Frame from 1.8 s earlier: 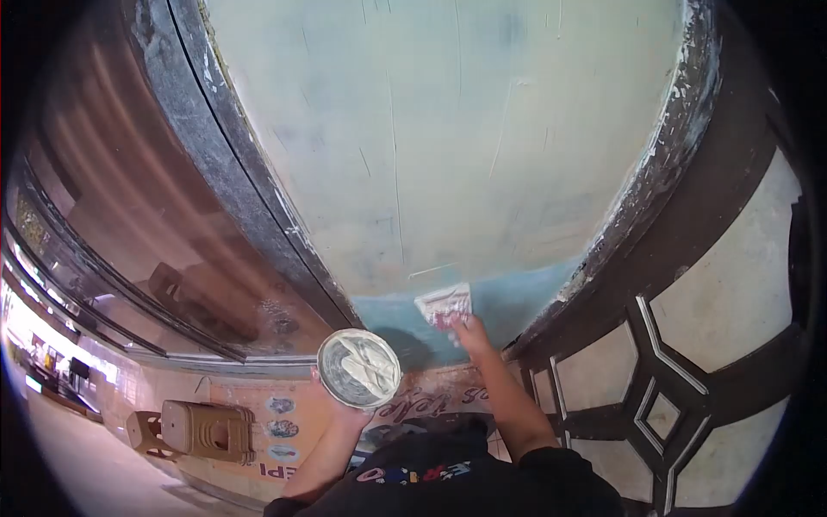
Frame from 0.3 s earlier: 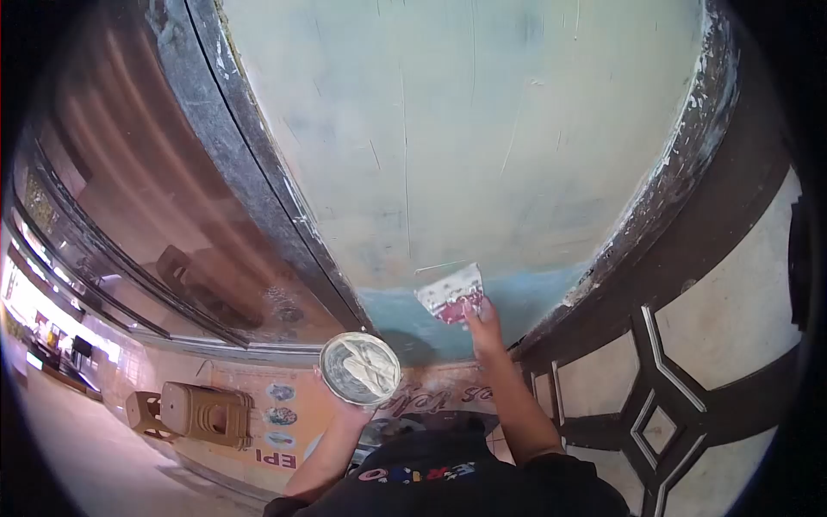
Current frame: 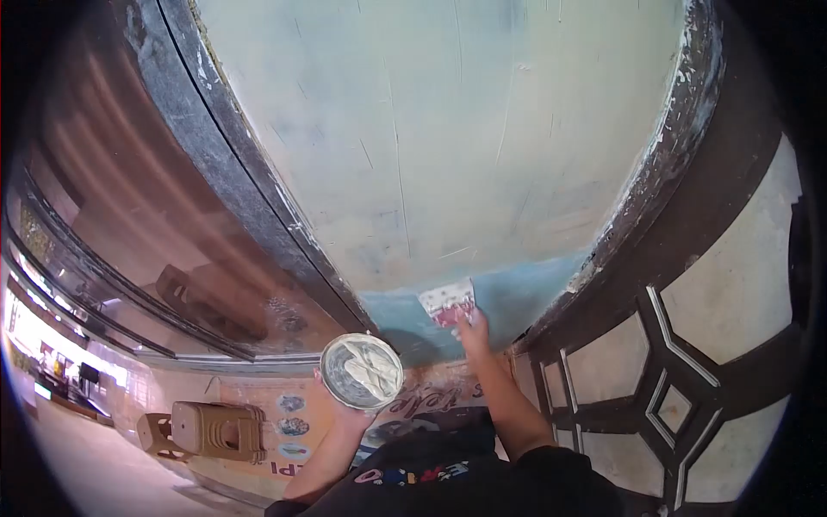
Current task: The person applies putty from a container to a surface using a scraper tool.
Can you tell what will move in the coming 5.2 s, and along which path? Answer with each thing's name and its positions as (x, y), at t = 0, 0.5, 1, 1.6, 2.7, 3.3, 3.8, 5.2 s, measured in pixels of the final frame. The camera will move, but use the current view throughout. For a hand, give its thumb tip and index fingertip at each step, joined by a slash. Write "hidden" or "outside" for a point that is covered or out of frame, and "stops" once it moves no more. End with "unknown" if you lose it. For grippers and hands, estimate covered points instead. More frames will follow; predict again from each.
round putty container: (362, 371) (371, 372) (381, 375) hidden (482, 367) (513, 352) (514, 352) (427, 380)
red putty scraper: (450, 304) (461, 305) (458, 312) (481, 281) (550, 253) (548, 280) (542, 289) (509, 250)
left hand: (315, 369)/(355, 344) (324, 368)/(365, 346) (334, 368)/(379, 347) unknown
right hand: (458, 308)/(458, 305) (468, 308)/(467, 304) (467, 315)/(466, 310) (489, 290)/(487, 287) (560, 255)/(554, 259) (557, 286)/(552, 289) (554, 293)/(550, 293) (522, 256)/(516, 263)

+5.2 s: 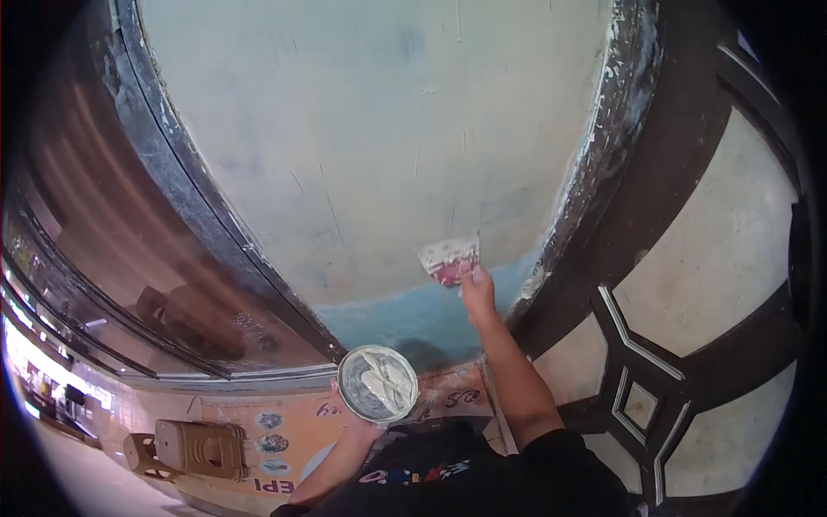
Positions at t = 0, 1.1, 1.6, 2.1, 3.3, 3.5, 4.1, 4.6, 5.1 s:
round putty container: (377, 384) (434, 368) (450, 365) (433, 371) (369, 389) (360, 390) (314, 398) (310, 397) (312, 404)
red putty scraper: (451, 260) (502, 289) (500, 229) (510, 224) (396, 268) (393, 288) (368, 317) (360, 307) (361, 307)
left hand: (331, 380)/(371, 361) (386, 367)/(427, 345) (402, 367)/(441, 344) (384, 371)/(423, 348) (322, 393)/(361, 367) (313, 392)/(351, 369) (271, 399)/(307, 377) (267, 392)/(305, 374) (269, 400)/(307, 383)
right hand: (463, 264)/(459, 271) (513, 292)/(508, 295) (511, 237)/(507, 248) (520, 244)/(515, 248) (412, 278)/(413, 287) (403, 297)/(403, 305) (373, 322)/(376, 328) (365, 306)/(366, 309) (365, 309)/(370, 306)

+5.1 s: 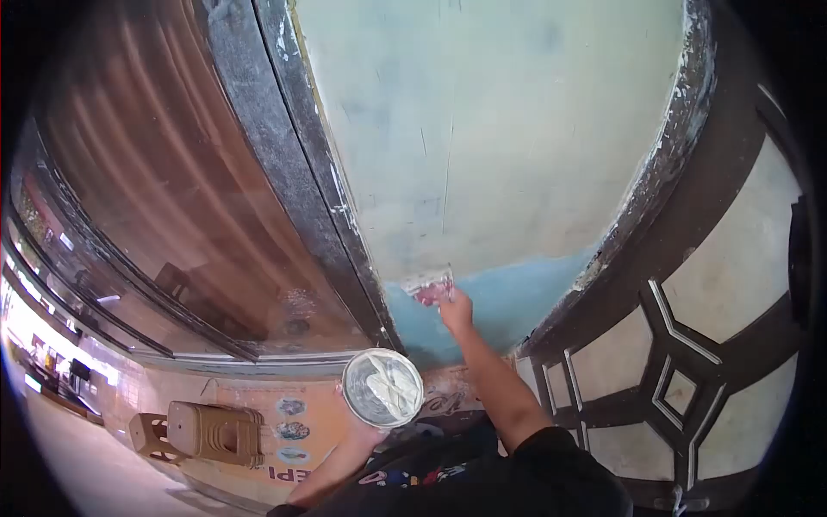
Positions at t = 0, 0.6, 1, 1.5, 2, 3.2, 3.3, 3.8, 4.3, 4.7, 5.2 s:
round putty container: (382, 386) (369, 360) (362, 335) (361, 330) (359, 338) (353, 374) (355, 373) (361, 370) (348, 363) stops
red putty scraper: (432, 287) (428, 270) (421, 298) (414, 299) (395, 320) (439, 293) (441, 316) (414, 323) (372, 349) (371, 351) (433, 306)
left hand: (334, 382)/(377, 364) (317, 363)/(359, 335) (313, 347)/(347, 312) (313, 345)/(346, 310) (314, 348)/(352, 313) (307, 379)/(339, 354) (309, 378)/(343, 351) (317, 372)/(351, 349) (306, 369)/(340, 341) (310, 369)/(341, 344) (303, 365)/(338, 339)
right hand: (437, 289)/(440, 286) (438, 291)/(439, 280) (440, 306)/(434, 284) (434, 304)/(426, 294) (404, 307)/(396, 306) (444, 295)/(441, 296) (448, 317)/(448, 317) (432, 336)/(429, 321) (402, 349)/(396, 335) (397, 349)/(391, 337) (448, 314)/(449, 295)

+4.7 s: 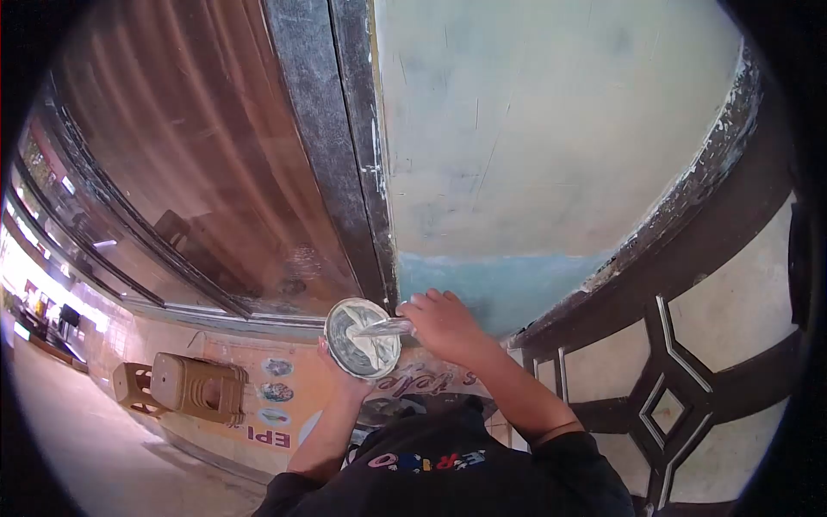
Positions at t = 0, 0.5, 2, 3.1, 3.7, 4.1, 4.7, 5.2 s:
round putty container: (362, 339) (357, 335) (375, 341) hidden (461, 342) (489, 336) (507, 330) (539, 282)
red putty scraper: (385, 328) (452, 287) (454, 289) (500, 281) (541, 264) (547, 285) (539, 297) (578, 258)
left hand: (315, 340)/(351, 316) (309, 335)/(348, 311) (328, 335)/(369, 317) unknown
right hand: (413, 330)/(408, 316) (467, 298)/(470, 278) (460, 298)/(458, 297) (505, 293)/(503, 287) (545, 273)/(539, 272) (554, 293)/(548, 294) (548, 306)/(544, 303) (589, 250)/(589, 244)

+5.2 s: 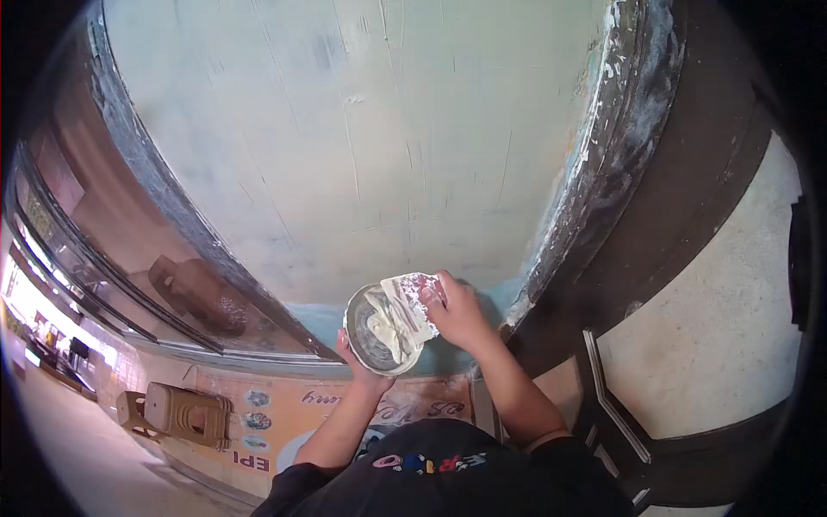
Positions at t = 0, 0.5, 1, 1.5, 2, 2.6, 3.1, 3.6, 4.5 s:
round putty container: (381, 330) (373, 319) (314, 314) (277, 338) (284, 321) (301, 322) (297, 317) (297, 313) (280, 309)
red putty scraper: (413, 304) (427, 291) (404, 329) (335, 334) (311, 319) (240, 233) (289, 276) (293, 274) (277, 281)
left hand: (333, 331)/(370, 307) (330, 335)/(358, 298) (304, 369)/(322, 300) (259, 372)/(285, 304) (242, 337)/(283, 290) (252, 310)/(298, 285) (253, 311)/(291, 285) (250, 309)/(287, 283) (234, 310)/(267, 281)
right hand: (427, 293)/(434, 286) (443, 273)/(446, 272) (419, 295)/(405, 291) (349, 304)/(336, 298) (321, 290)/(317, 291) (258, 231)/(272, 204) (303, 283)/(319, 277) (308, 280)/(321, 275) (300, 282)/(314, 278)

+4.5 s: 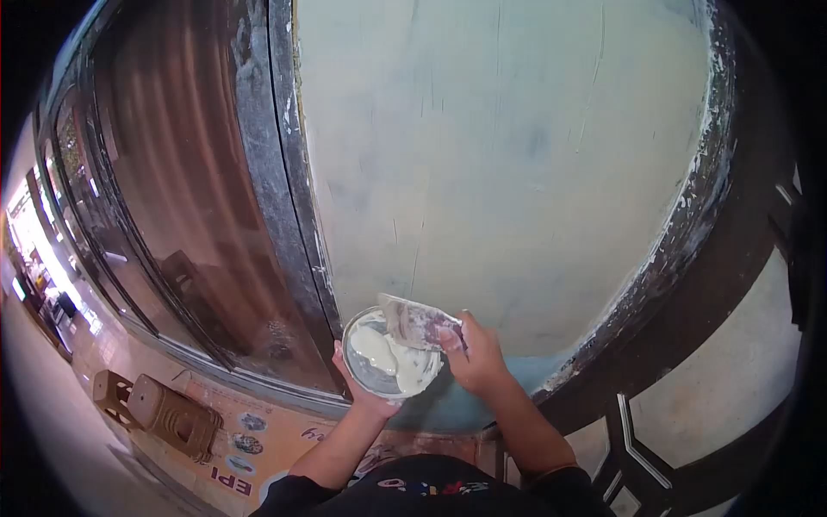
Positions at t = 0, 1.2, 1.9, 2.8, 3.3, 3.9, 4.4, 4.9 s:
round putty container: (392, 350) (344, 335) (304, 329) (321, 347) (333, 348) (349, 351) (365, 357) (373, 300)
red putty scraper: (419, 324) hidden hidden hidden hidden hidden outside (448, 71)
left hand: (334, 342)/(380, 321) (286, 333)/(337, 302) (252, 323)/(301, 300) (268, 337)/(318, 316) (278, 335)/(329, 315) (291, 338)/(345, 317) (306, 345)/(359, 324) (296, 290)/(364, 254)

